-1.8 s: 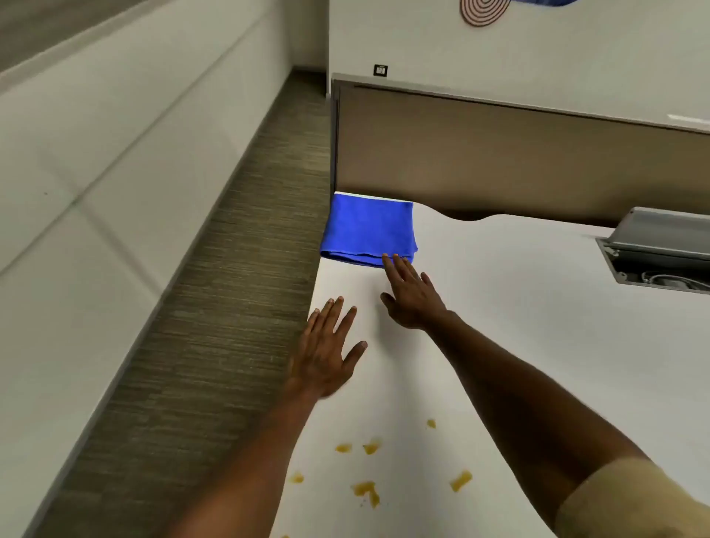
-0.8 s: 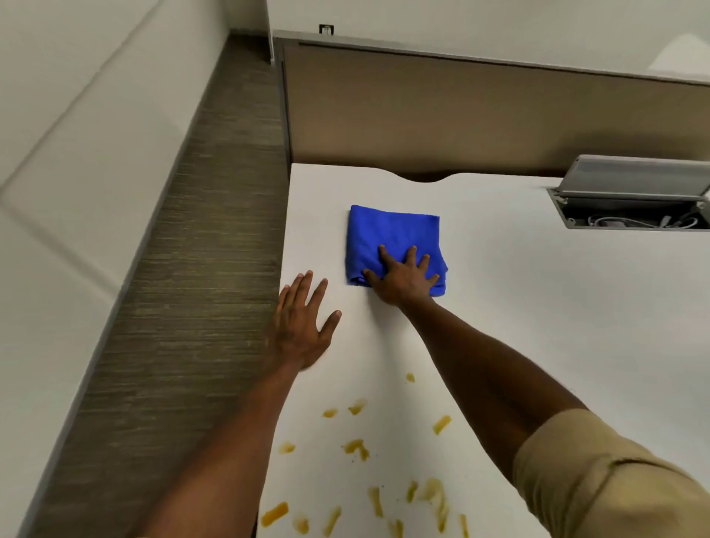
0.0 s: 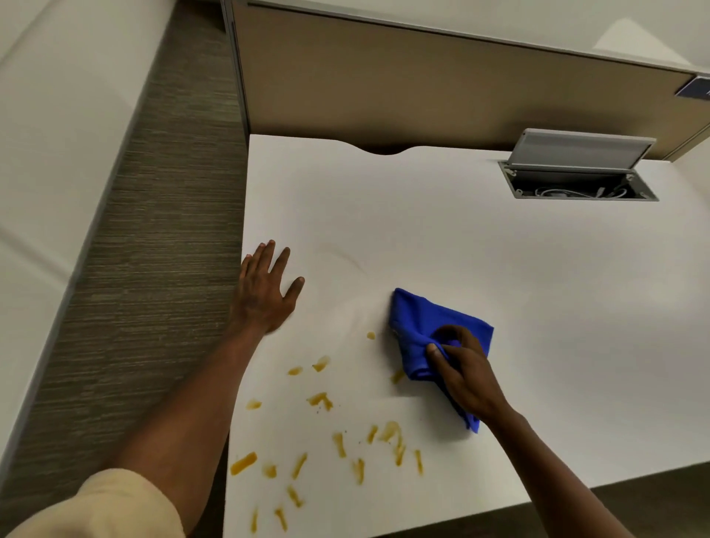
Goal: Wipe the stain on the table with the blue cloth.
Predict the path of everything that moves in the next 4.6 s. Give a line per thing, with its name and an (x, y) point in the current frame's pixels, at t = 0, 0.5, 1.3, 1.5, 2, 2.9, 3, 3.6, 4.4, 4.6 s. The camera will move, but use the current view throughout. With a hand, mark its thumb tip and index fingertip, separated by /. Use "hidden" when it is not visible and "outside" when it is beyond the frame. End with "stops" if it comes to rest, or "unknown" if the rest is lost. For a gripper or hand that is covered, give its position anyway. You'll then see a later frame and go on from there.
blue cloth: (442, 346) (418, 360) (417, 355) (421, 378) (401, 377) (388, 306) (379, 288) (358, 263) (367, 256) (377, 296)
left hand: (298, 278)/(283, 250) (298, 278)/(282, 250) (298, 279)/(282, 251) (301, 286)/(287, 255) (306, 295)/(299, 258) (306, 289)/(299, 256) stops
right hand: (430, 347)/(428, 369) (379, 344)/(403, 308) (377, 354)/(378, 322) (399, 389)/(387, 356) (373, 395)/(361, 361) (352, 305)/(356, 275) (344, 286)/(349, 260) (331, 269)/(329, 243) (340, 260)/(339, 235) (350, 302)/(351, 273)

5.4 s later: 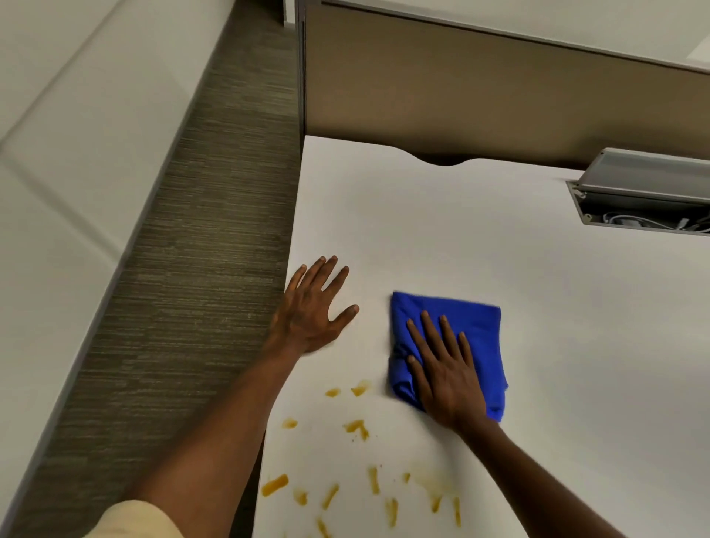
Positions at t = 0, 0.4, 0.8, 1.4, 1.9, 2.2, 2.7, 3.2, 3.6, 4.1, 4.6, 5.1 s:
blue cloth: (447, 355) (463, 338) (474, 431) (455, 402) (471, 506) (456, 426) (486, 526) outside (445, 436) (473, 506) (491, 535) (444, 407)
left hand: (353, 304)/(342, 266) (353, 307)/(347, 268) (360, 322)/(365, 285) stops
right hand: (413, 357)/(417, 322) (430, 335)/(432, 303) (436, 436)/(438, 393) (410, 406)/(410, 363) (423, 510)/(424, 454) (417, 427)/(417, 382) (446, 520)/(443, 467) outside/(444, 506) (403, 438)/(405, 390) (428, 498)/(428, 446) outside/(444, 496) (410, 420)/(405, 378)

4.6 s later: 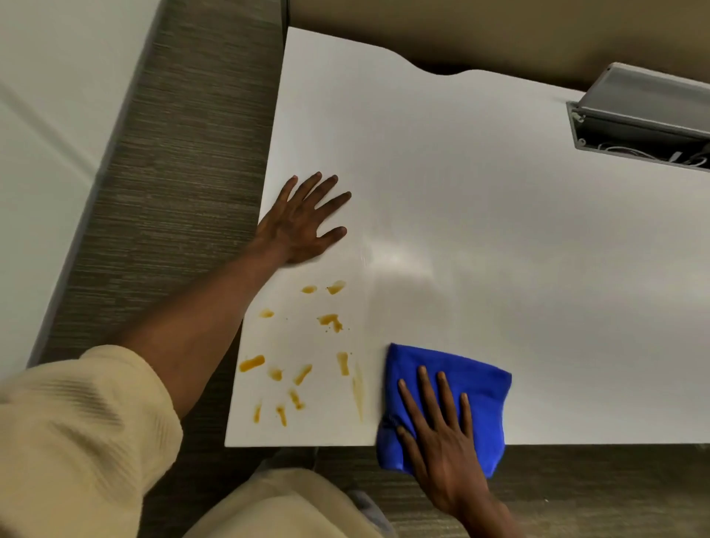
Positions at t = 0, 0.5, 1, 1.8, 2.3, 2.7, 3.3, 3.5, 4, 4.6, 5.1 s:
blue cloth: (444, 408) (413, 306) (407, 357) (367, 376) (386, 308) (394, 329) (399, 344) (370, 318) (434, 345) (391, 360) (368, 382)
left hand: (342, 226)/(344, 190) (341, 227)/(344, 191) (342, 227)/(344, 191) (342, 228)/(344, 192) (329, 229)/(340, 194) (324, 224)/(339, 194) (324, 224)/(339, 195) (325, 225)/(339, 197) (327, 227)/(339, 196) (321, 263)/(342, 229) (316, 253)/(334, 227)
right hand: (403, 422)/(406, 381) (381, 316)/(380, 281) (369, 360)/(368, 322) (331, 388)/(325, 351) (341, 304)/(347, 270) (359, 331)/(352, 298) (362, 342)/(361, 307) (327, 315)/(338, 280) (386, 323)/(411, 291) (352, 346)/(363, 308) (323, 368)/(336, 328)

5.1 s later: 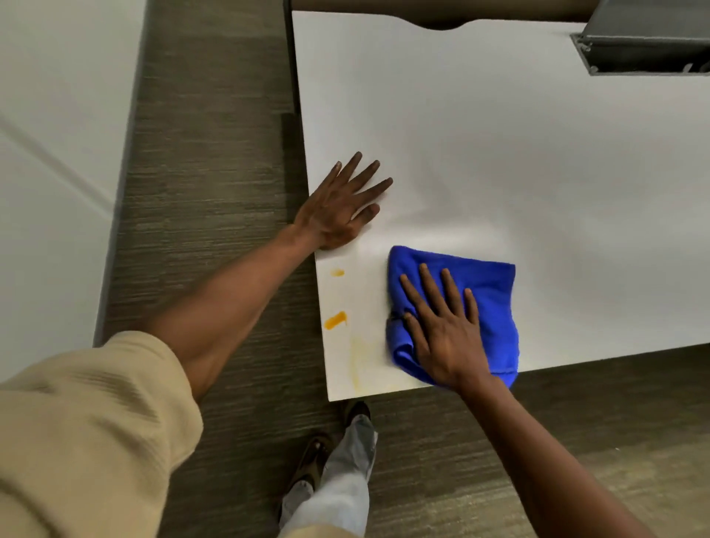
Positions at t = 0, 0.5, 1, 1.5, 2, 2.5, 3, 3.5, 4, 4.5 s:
blue cloth: (454, 316) (431, 320) (394, 330) (396, 354) (385, 352) (387, 324) (426, 296) (524, 324) (485, 312) (443, 250)
right hand: (406, 311)/(408, 273) (391, 323)/(384, 286) (363, 339)/(348, 307) (364, 374)/(349, 338) (352, 367)/(349, 325) (338, 319)/(352, 279) (374, 277)/(395, 244) (480, 298)/(509, 273) (444, 300)/(461, 264) (404, 251)/(410, 215)

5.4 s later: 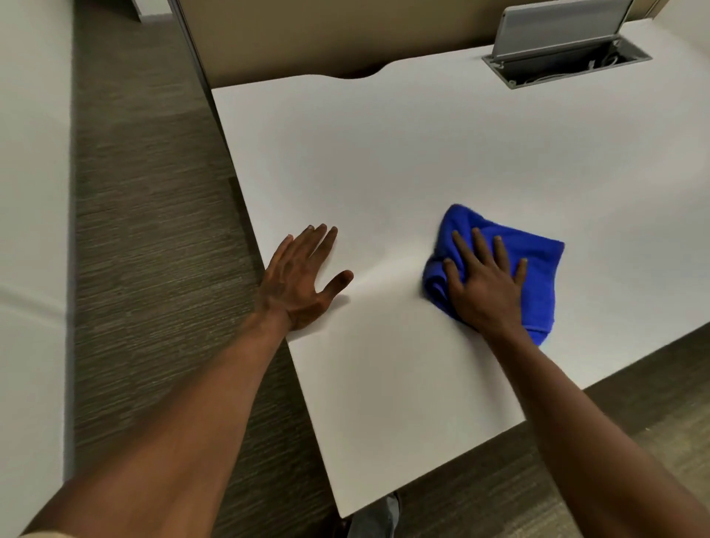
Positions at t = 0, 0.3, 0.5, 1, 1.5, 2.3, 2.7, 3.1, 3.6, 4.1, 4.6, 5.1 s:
blue cloth: (495, 275) (402, 306) (501, 258) (407, 335) (380, 341) (472, 358) (438, 254) (484, 349) (476, 256) (435, 279) (434, 338) (409, 286)
right hand: (440, 264)/(453, 235) (374, 335)/(350, 301) (454, 251)/(464, 222) (386, 353)/(368, 314) (329, 362)/(329, 314) (432, 386)/(421, 336) (398, 270)/(396, 230) (446, 377)/(435, 328) (425, 273)/(436, 230) (387, 300)/(390, 248) (400, 365)/(395, 309) (360, 296)/(373, 249)

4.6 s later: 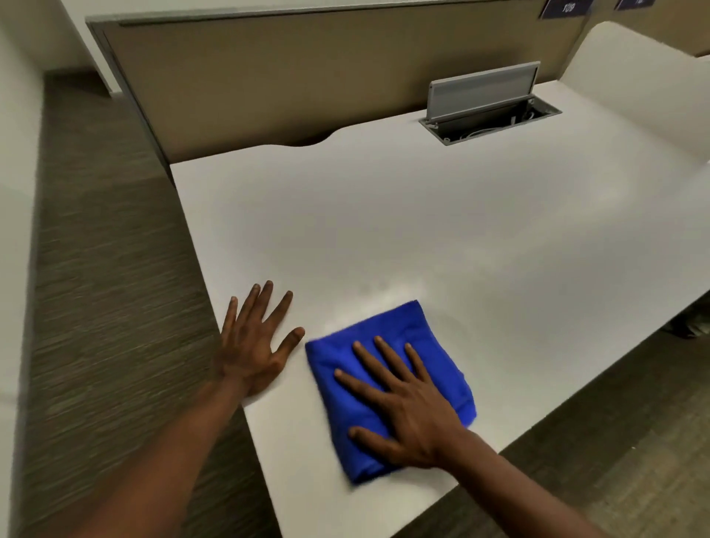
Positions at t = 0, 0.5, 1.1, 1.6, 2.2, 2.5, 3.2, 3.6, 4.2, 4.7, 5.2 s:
blue cloth: (389, 388) (364, 337) (384, 319) (413, 333) (451, 341) (487, 402) (426, 460) (398, 499) (412, 491) (419, 484) (386, 507)
left hand: (298, 330)/(285, 290) (298, 329)/(285, 289) (295, 329)/(287, 291) (296, 331)/(287, 290) (297, 333)/(289, 291) (300, 335)/(291, 290) (321, 381)/(330, 328) (332, 403)/(340, 346) (331, 407)/(337, 339) stops
right hand: (359, 420)/(350, 363) (316, 353)/(327, 304) (341, 329)/(347, 290) (365, 340)/(371, 298) (413, 352)/(425, 311) (448, 401)/(462, 356) (389, 470)/(402, 414) (387, 519)/(379, 467) (401, 519)/(402, 471) (403, 512)/(415, 460) outside/(378, 481)

